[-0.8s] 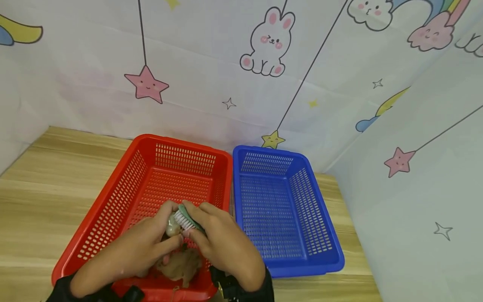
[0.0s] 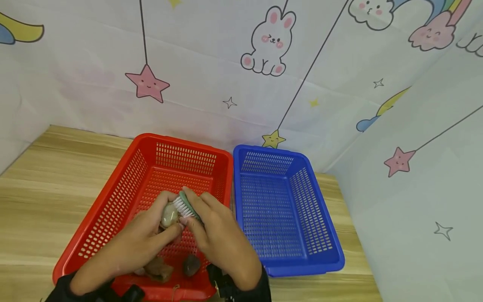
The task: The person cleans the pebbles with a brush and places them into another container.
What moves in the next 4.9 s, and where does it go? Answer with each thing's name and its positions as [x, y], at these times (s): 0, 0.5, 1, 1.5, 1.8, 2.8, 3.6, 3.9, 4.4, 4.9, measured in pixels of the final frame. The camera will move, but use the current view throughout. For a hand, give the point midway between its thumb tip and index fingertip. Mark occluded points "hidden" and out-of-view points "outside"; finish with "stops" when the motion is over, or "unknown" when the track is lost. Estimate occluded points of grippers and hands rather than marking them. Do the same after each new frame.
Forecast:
green scrub brush: [188, 209] [188, 207] [199, 204] [201, 206] [206, 191] [205, 195] [212, 206] [197, 211] [199, 214] [207, 210]
pale greenish-beige pebble: [170, 216] [169, 217] [172, 208] [174, 206] [176, 199] [175, 198] [160, 178] [165, 179] [172, 184] [179, 191]
left hand: [183, 215] [184, 212] [185, 205] [188, 204] [186, 197] [186, 193] [166, 169] [168, 168] [179, 175] [193, 188]
right hand: [180, 201] [180, 198] [195, 197] [191, 199] [203, 190] [198, 192] [205, 202] [190, 211] [192, 212] [198, 208]

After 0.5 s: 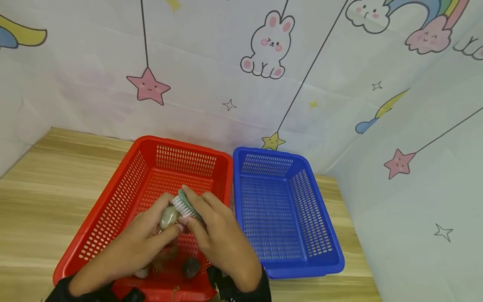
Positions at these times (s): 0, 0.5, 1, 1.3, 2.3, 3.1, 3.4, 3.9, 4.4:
green scrub brush: [188, 208] [199, 206] [201, 207] [207, 193] [205, 197] [212, 207] [197, 213] [199, 215] [207, 212]
pale greenish-beige pebble: [169, 218] [173, 210] [175, 207] [176, 200] [176, 200] [160, 180] [166, 181] [172, 185] [179, 193]
left hand: [184, 214] [185, 207] [189, 205] [187, 198] [186, 195] [167, 171] [169, 170] [179, 177] [193, 189]
right hand: [180, 200] [195, 198] [192, 201] [203, 191] [198, 194] [205, 204] [190, 212] [192, 214] [198, 209]

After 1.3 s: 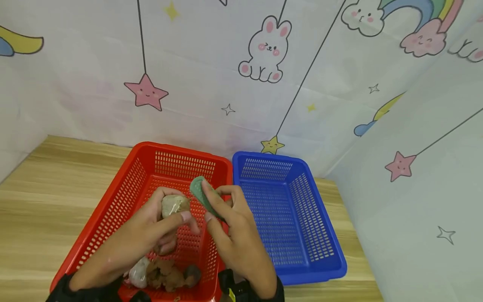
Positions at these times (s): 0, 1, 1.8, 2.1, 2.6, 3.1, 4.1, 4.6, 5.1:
green scrub brush: [206, 198] [205, 202] [212, 213] [197, 219] [199, 221] [207, 217] [219, 204] stops
pale greenish-beige pebble: [175, 206] [175, 206] [159, 186] [164, 187] [171, 191] [178, 198] [176, 202] [162, 207] [163, 222]
left hand: [186, 204] [185, 201] [165, 176] [168, 175] [178, 182] [192, 195] [188, 191] [174, 184] [171, 204]
right hand: [202, 196] [197, 199] [204, 209] [189, 218] [192, 220] [198, 215] [214, 198] stops

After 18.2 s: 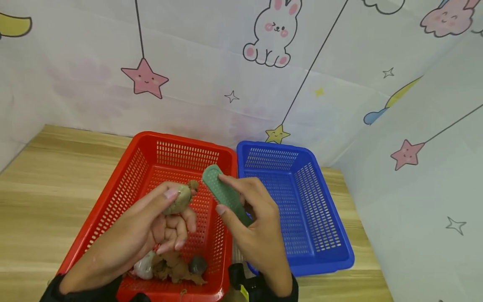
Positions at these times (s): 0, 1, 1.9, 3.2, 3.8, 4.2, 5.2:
green scrub brush: [225, 195] [220, 204] [225, 199] [220, 208] [228, 202] [222, 204] [215, 198]
pale greenish-beige pebble: [179, 200] [183, 209] [180, 199] [180, 201] [182, 202] [185, 204] [188, 209]
left hand: [184, 193] [193, 204] [185, 194] [186, 195] [185, 196] [188, 196] [191, 202]
right hand: [213, 192] [210, 202] [214, 199] [215, 203] [217, 201] [213, 203] [209, 200]

